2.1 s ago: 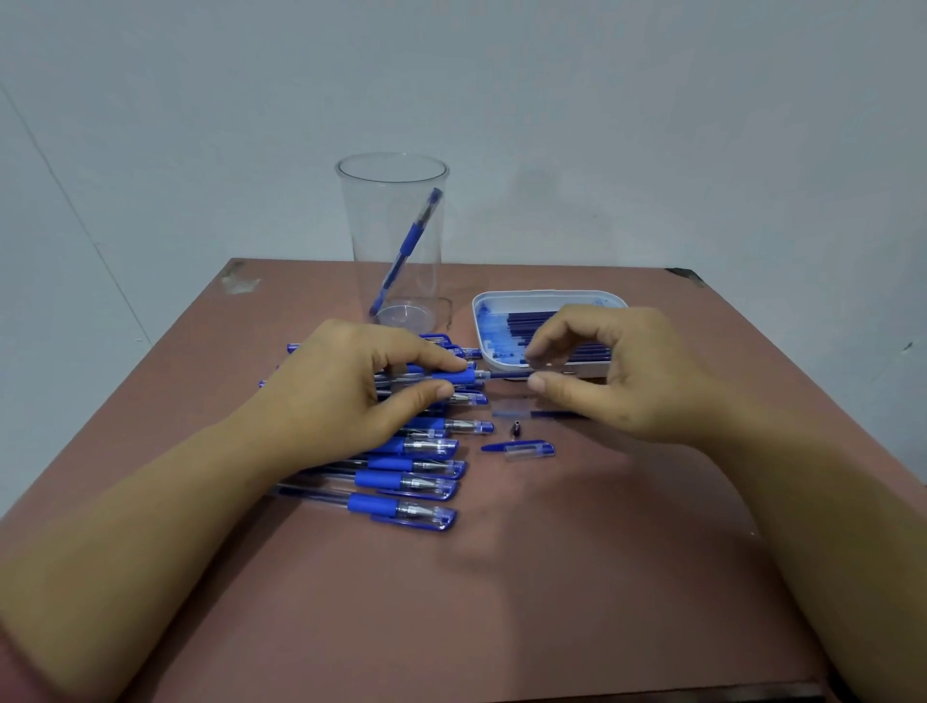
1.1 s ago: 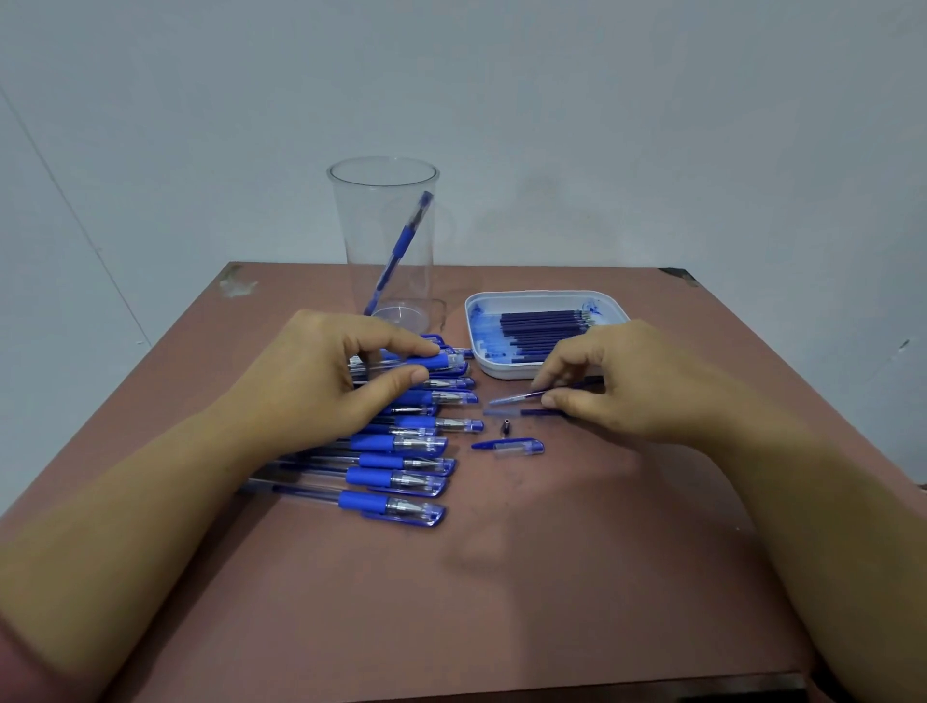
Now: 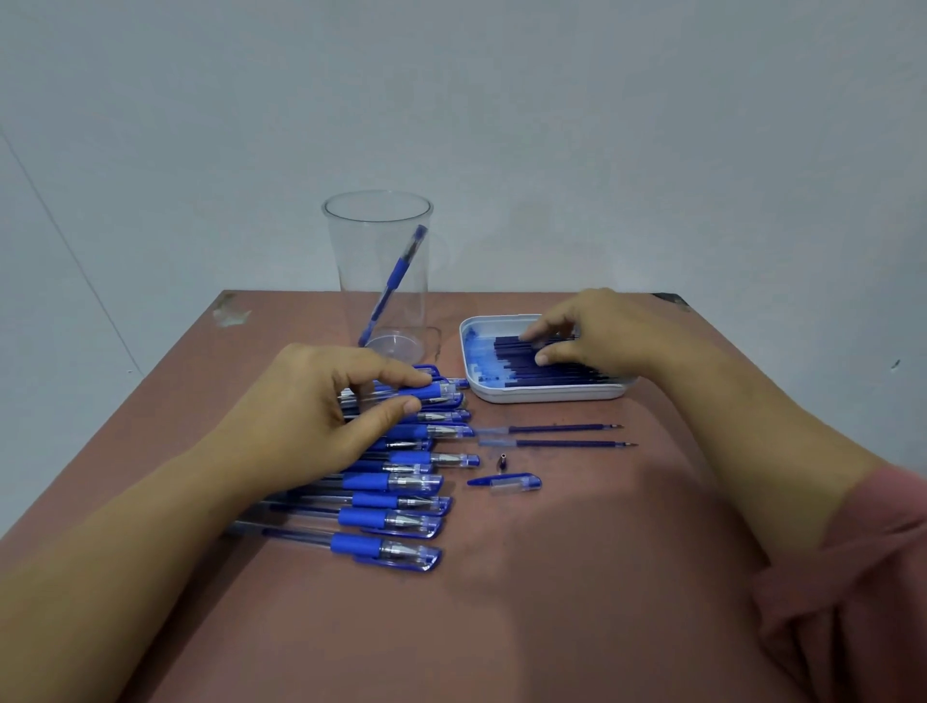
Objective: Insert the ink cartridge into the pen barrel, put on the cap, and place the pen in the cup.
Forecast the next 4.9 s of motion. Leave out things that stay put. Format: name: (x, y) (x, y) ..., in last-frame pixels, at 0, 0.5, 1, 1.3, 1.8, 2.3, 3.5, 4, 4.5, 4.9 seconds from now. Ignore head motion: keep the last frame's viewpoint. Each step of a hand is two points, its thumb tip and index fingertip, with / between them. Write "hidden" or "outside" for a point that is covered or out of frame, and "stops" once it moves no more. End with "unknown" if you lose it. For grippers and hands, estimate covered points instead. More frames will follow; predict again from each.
clear pen with blue grip: (380, 394) (378, 394) (383, 393) (381, 394) (377, 392) (383, 405) (381, 403) (384, 404) (392, 409) (393, 409)
blue ink cartridge: (550, 348) (554, 350) (558, 391) (545, 398) (543, 401) (524, 394) hidden hidden hidden hidden
small metal pen tip: (503, 462) (503, 462) (503, 462) (503, 462) (503, 462) (503, 462) (503, 462) (503, 396) (470, 401) (469, 403)
right hand: (536, 356)/(519, 335) (555, 359)/(524, 351) (550, 397)/(524, 387) (537, 407)/(512, 395) (535, 410)/(513, 396) (511, 411)/(492, 372) (498, 462)/(471, 457) (505, 404)/(498, 398) (473, 411)/(470, 397) (472, 403)/(467, 398)

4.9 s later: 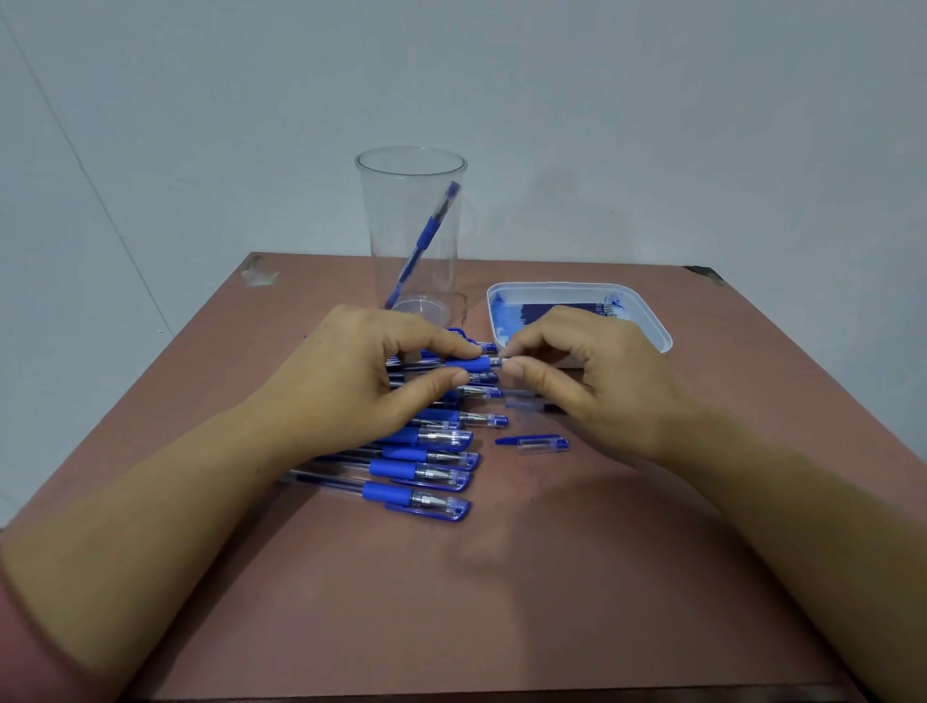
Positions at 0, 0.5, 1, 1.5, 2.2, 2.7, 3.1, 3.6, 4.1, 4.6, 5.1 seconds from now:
clear pen with blue grip: (424, 365) (424, 366) (422, 363) (409, 353) (424, 367) (422, 364) (438, 369) (509, 288) (501, 104) (423, 245) (423, 245)
clear pen cap with blue clip: (535, 442) (535, 442) (535, 442) (529, 440) (545, 366) (534, 352) (514, 360) (570, 263) (579, 67) hidden hidden
left hand: (464, 374)/(481, 345) (466, 374)/(483, 345) (460, 370)/(479, 344) (448, 360)/(469, 340) (462, 379)/(481, 350) (455, 370)/(471, 345) (467, 371)/(477, 348) (451, 408)/(419, 303) (439, 457)/(415, 362) stops
right hand: (503, 362)/(498, 358) (501, 376)/(501, 357) (501, 369)/(497, 355) (520, 424)/(525, 391) (519, 386)/(522, 369) (541, 364)/(540, 346) (506, 371)/(506, 352) (544, 268)/(575, 239) (553, 79)/(604, 56) (465, 183)/(458, 175) (472, 348)/(458, 324)

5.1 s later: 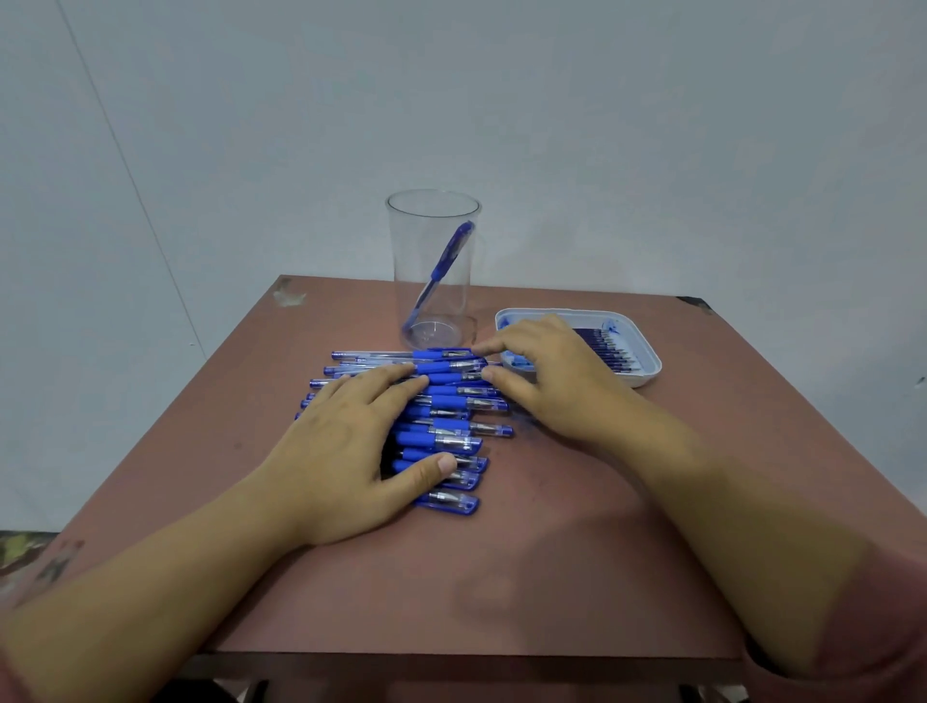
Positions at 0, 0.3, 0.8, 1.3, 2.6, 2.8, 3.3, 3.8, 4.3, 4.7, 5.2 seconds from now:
clear pen with blue grip: (408, 368) (419, 367) (467, 364) (447, 370) (438, 377) stops
clear pen cap with blue clip: hidden (481, 363) (532, 364) (523, 363) (532, 458) (538, 462) stops
left hand: (450, 457)/(432, 371) (451, 451)/(431, 367) (491, 384)/(505, 343) (471, 369)/(496, 343) (462, 391)/(484, 352) (473, 393)/(491, 358) stops
right hand: (482, 366)/(469, 344) (473, 357)/(457, 336) (538, 360)/(526, 359) (518, 367)/(509, 357) (532, 456)/(527, 425) (510, 379)/(506, 375) (504, 377)/(503, 384) (501, 385)/(505, 394) (495, 387)/(496, 387) (502, 390)/(501, 381) (501, 380)/(501, 382)

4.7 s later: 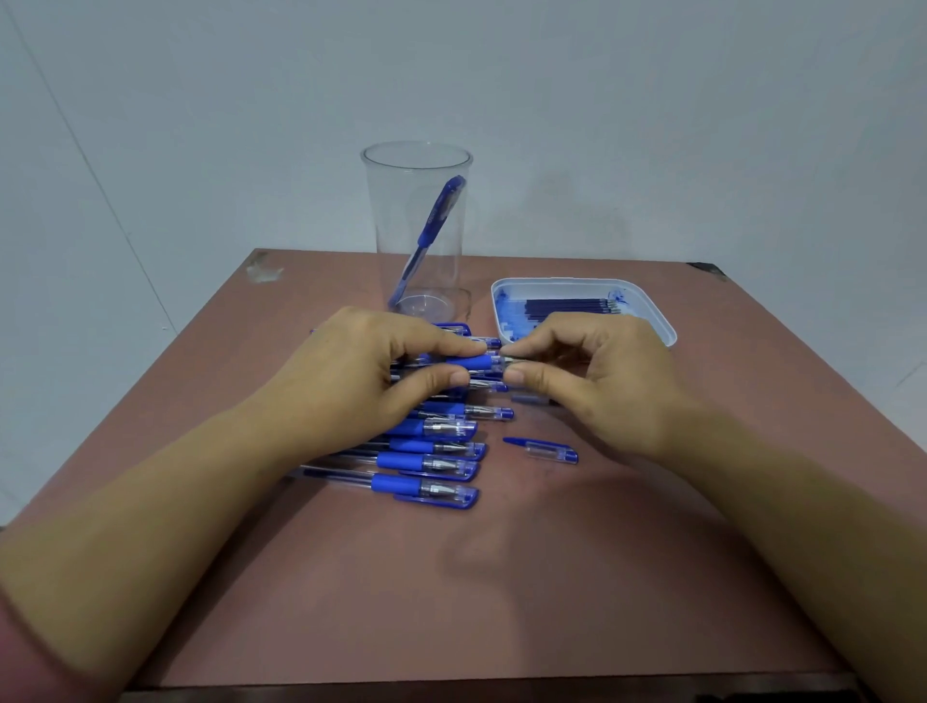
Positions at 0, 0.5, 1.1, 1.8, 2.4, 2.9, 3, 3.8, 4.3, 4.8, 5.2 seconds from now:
clear pen with blue grip: (426, 364) (428, 362) (413, 354) (422, 357) (421, 360) (415, 354) (408, 345) (412, 349) (409, 346) stops
small metal pen tip: (504, 362) (506, 357) (545, 414) (536, 418) stops
blue ink cartridge: hidden hidden hidden (514, 355) (532, 359) (567, 353) (581, 349) (582, 394) stops
left hand: (471, 371)/(487, 340) (466, 371)/(488, 338) (448, 364)/(466, 334) (464, 369)/(485, 333) (458, 373)/(475, 338) (449, 364)/(470, 331) (440, 358)/(463, 325) (449, 364)/(470, 331) (447, 361)/(471, 327) (448, 360)/(470, 324) (444, 356)/(464, 324)
right hand: (502, 370)/(500, 359) (500, 357)/(500, 360) (541, 415)/(522, 417) (520, 365)/(516, 355) (559, 359)/(548, 356) (558, 361)/(545, 347) (576, 355)/(563, 342) (576, 343)/(564, 326) (569, 329)/(555, 310) stops

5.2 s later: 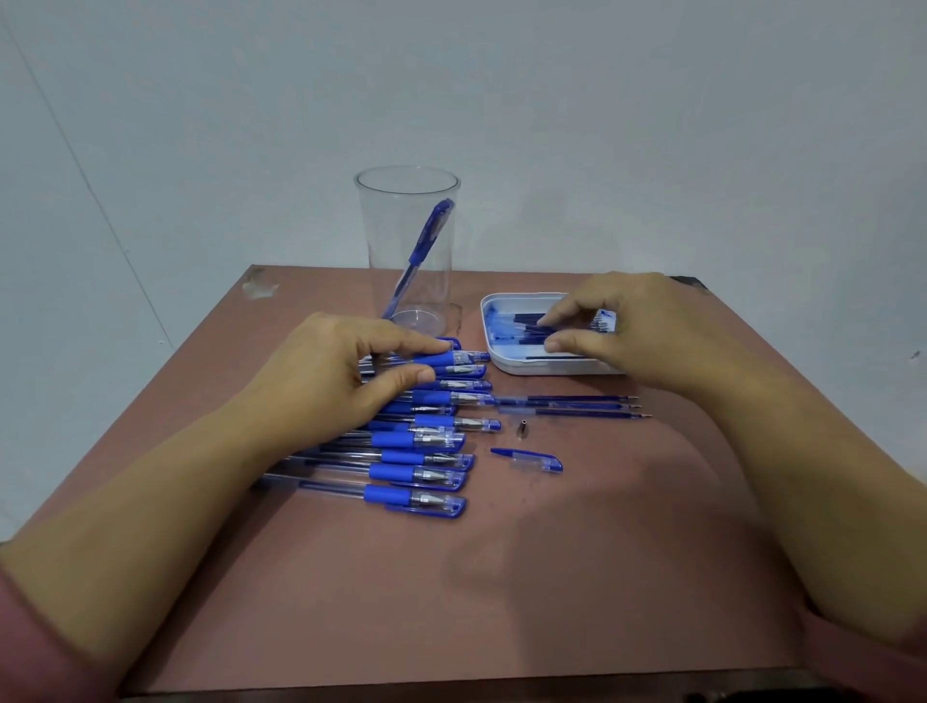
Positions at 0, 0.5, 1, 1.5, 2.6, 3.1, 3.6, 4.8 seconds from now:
clear pen with blue grip: (394, 361) (401, 363) (402, 376) (410, 381) (397, 368) (400, 372) stops
small metal pen tip: (521, 429) (521, 429) (521, 429) (521, 429) (521, 429) (521, 423) (502, 368) (481, 367)
blue ink cartridge: (556, 329) (551, 362) (541, 370) (506, 380) (494, 363) hidden hidden hidden
left hand: (434, 371)/(452, 340) (435, 377)/(458, 343) (442, 385)/(461, 353) (452, 392)/(469, 360) (442, 378)/(462, 344) (448, 389)/(469, 354) (444, 382)/(464, 350) (447, 381)/(467, 347)
right hand: (551, 340)/(542, 327) (537, 379)/(529, 361) (533, 380)/(524, 366) (488, 400)/(475, 364) (506, 372)/(502, 358) (511, 430)/(502, 414) (512, 369)/(505, 359) (484, 369)/(482, 365)

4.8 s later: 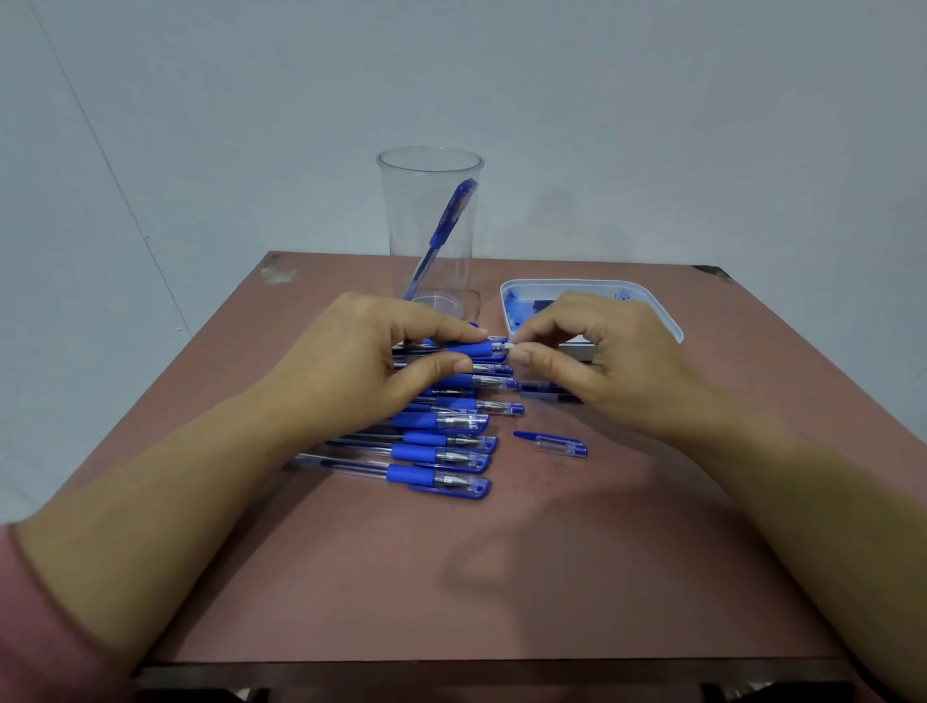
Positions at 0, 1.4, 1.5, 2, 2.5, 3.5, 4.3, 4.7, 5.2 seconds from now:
clear pen with blue grip: (429, 349) (431, 347) (429, 348) (519, 278) (503, 273) (438, 350) (451, 360) (504, 287) (517, 106)
clear pen cap with blue clip: (553, 442) (553, 442) (553, 442) (553, 442) (553, 442) (545, 435) (535, 359) (581, 292) (597, 83)
small metal pen tip: (505, 348) (503, 344) (507, 343) (602, 270) (585, 241) (521, 343) hidden hidden hidden
left hand: (472, 360)/(492, 327) (469, 359)/(488, 324) (470, 358)/(486, 323) (450, 408)/(412, 319) (444, 421)/(417, 347) (423, 357)/(433, 334) (425, 357)/(436, 344) (441, 397)/(368, 298) (458, 436)/(418, 346)
right hand: (509, 349)/(507, 345) (505, 349)/(499, 351) (501, 354)/(490, 332) (581, 278)/(586, 263) (564, 253)/(566, 238) (532, 451)/(530, 433) (510, 371)/(510, 349) (556, 299)/(557, 281) (575, 95)/(626, 65)

